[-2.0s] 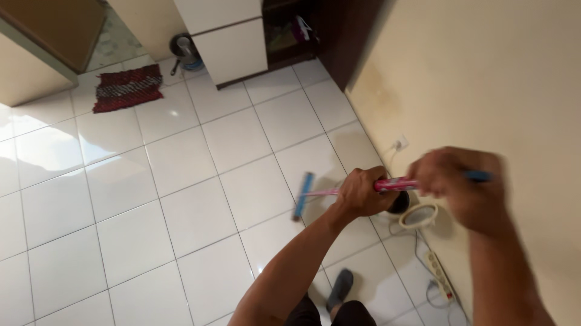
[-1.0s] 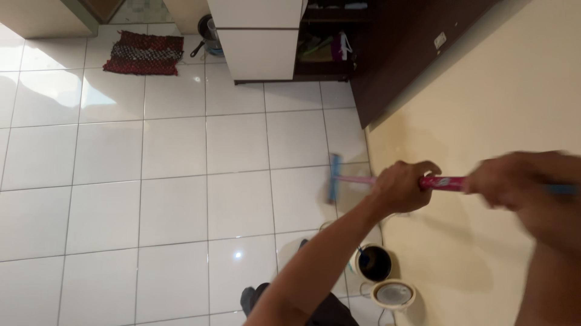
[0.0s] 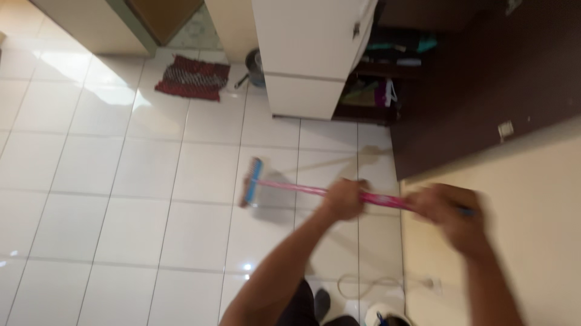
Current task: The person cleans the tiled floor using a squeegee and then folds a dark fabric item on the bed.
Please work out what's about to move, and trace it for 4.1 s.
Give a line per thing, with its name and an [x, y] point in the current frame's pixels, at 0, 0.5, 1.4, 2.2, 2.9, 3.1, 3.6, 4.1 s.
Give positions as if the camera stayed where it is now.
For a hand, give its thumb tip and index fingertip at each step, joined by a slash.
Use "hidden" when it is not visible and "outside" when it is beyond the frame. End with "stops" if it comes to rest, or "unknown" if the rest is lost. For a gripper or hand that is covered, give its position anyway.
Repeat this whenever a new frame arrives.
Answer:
pink-handled broom with blue head: [313, 191] [377, 145] [287, 87] [318, 27] [97, 39] [41, 21] [52, 40] outside
left hand: [359, 200]/[367, 193] [401, 157]/[408, 161] [332, 96]/[337, 93] [328, 52]/[330, 49] [150, 37]/[145, 37] [117, 16]/[113, 25] [95, 56]/[85, 54] [66, 67]/[55, 75]
right hand: [425, 195]/[427, 216] [371, 132]/[373, 146] [383, 28]/[389, 51] outside outside/[140, 11] outside [60, 26]/[72, 33] outside

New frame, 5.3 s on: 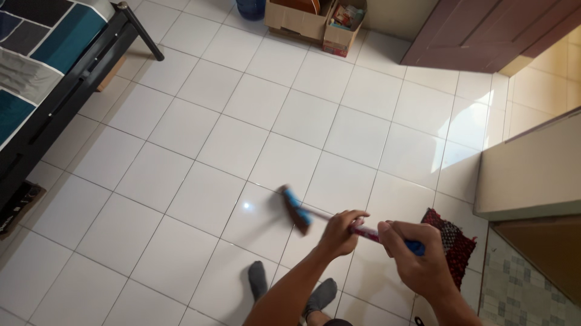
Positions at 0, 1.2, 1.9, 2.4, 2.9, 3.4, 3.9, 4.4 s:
pink-handled broom with blue head: [327, 218] [121, 146] [101, 81] [163, 52] outside outside [50, 41] outside
left hand: [356, 225]/[366, 216] [169, 168]/[173, 160] [153, 89]/[156, 88] [200, 74]/[205, 66] [103, 7]/[97, 26] [32, 74]/[26, 82] [91, 59]/[95, 53] [134, 15]/[139, 15]
right hand: [383, 225]/[389, 253] [79, 152]/[87, 165] [144, 47]/[142, 57] [160, 26]/[168, 38] outside [1, 42]/outside [63, 13]/[69, 25] outside

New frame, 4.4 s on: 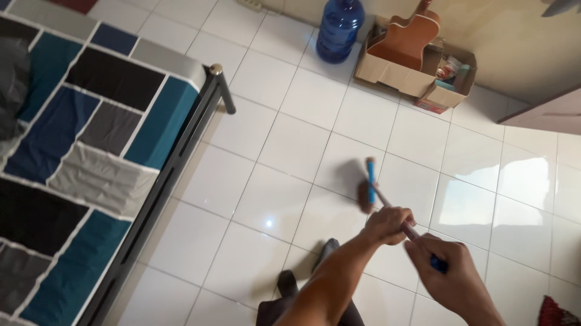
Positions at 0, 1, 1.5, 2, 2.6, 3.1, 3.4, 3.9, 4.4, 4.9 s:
pink-handled broom with blue head: [385, 202] [401, 133] [444, 68] [269, 41] [372, 8] outside outside outside outside outside
left hand: [413, 231]/[411, 223] [422, 157]/[410, 164] [475, 105]/[456, 110] [303, 72]/[293, 74] [380, 48]/[384, 49] [366, 7]/[369, 5] [335, 21]/[339, 19] [431, 26]/[438, 24] outside outside
right hand: [417, 246]/[421, 258] [469, 146]/[464, 158] [519, 83]/[513, 84] [347, 41]/[345, 50] outside outside outside outside outside outside

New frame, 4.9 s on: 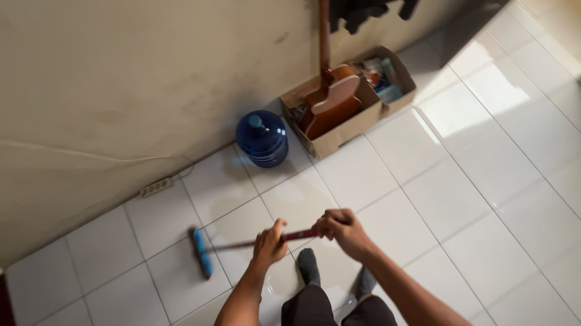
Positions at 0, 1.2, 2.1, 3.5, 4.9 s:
pink-handled broom with blue head: [252, 244] [497, 143] outside outside outside
left hand: [283, 234]/[284, 225] [469, 174]/[460, 152] outside outside outside
right hand: [320, 223]/[332, 233] [491, 158]/[497, 164] outside outside outside

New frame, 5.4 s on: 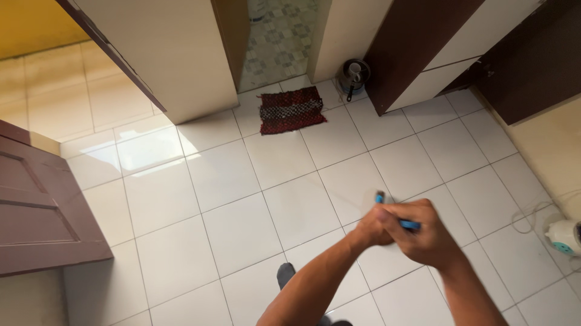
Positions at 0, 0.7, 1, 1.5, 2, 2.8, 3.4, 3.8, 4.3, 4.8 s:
pink-handled broom with blue head: [385, 210] [252, 143] [314, 75] [283, 57] [157, 62] [31, 155] outside outside outside outside
left hand: [409, 224]/[401, 223] [296, 148]/[290, 156] [365, 80]/[361, 86] [325, 55]/[325, 58] [206, 68]/[205, 76] [74, 119]/[70, 123] outside outside outside outside
right hand: [377, 215]/[385, 230] [313, 128]/[315, 149] [409, 1]/[417, 36] outside [185, 18]/[203, 39] outside/[8, 43] outside outside outside outside

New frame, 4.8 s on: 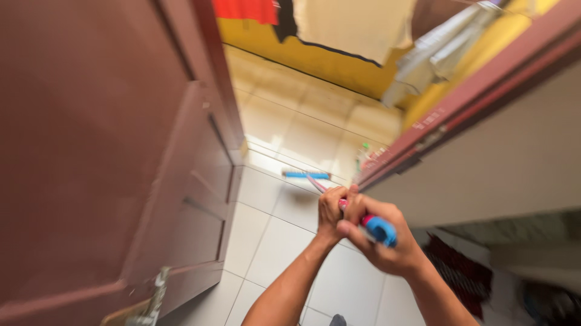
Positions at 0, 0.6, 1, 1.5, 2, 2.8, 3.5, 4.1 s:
pink-handled broom with blue head: [322, 188] outside outside outside outside outside hidden hidden
left hand: [358, 191]/[349, 200] [227, 296]/[238, 303] outside outside outside outside unknown
right hand: [341, 229]/[358, 233] outside outside outside outside outside unknown

